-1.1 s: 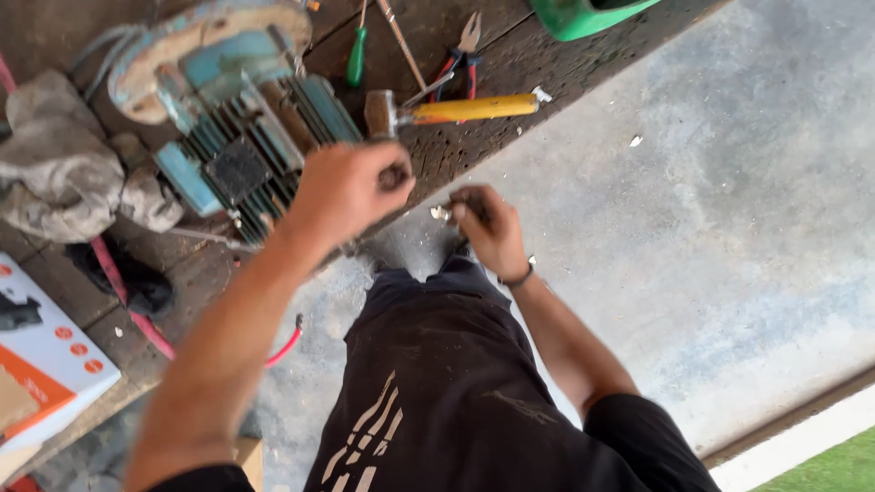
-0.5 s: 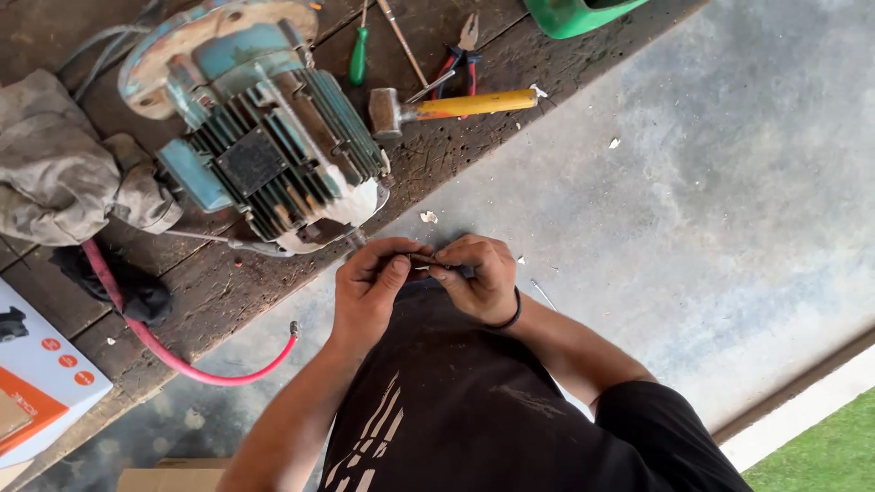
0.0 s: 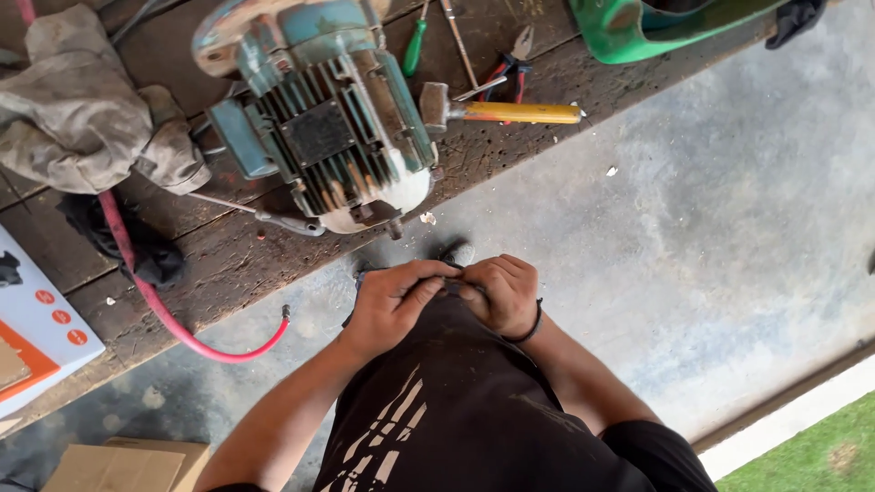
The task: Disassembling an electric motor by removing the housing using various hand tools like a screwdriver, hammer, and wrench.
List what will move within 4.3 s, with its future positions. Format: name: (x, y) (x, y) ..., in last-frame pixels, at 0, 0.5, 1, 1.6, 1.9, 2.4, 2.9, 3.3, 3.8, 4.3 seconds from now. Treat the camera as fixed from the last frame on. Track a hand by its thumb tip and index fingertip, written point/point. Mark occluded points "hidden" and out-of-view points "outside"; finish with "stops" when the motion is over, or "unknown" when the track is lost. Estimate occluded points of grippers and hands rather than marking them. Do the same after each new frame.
small dark metal part: (453, 280) (430, 290) (411, 295) (398, 284) (397, 277) (393, 283) (399, 268) (404, 263) (401, 256) (413, 215)
left hand: (439, 278)/(452, 267) (411, 297)/(425, 284) (394, 302)/(403, 291) (376, 290)/(392, 277) (375, 286)/(387, 273) (378, 278)/(386, 267) (382, 269)/(393, 259) (385, 270)/(389, 263) (372, 260)/(378, 254) (390, 219)/(406, 217)
right hand: (460, 286)/(461, 280) (438, 271)/(447, 315) (425, 287)/(417, 295) (402, 287)/(406, 278) (414, 262)/(404, 291) (393, 295)/(396, 271) (406, 266)/(409, 259) (415, 249)/(425, 293) (408, 259)/(403, 259) (421, 216)/(417, 229)

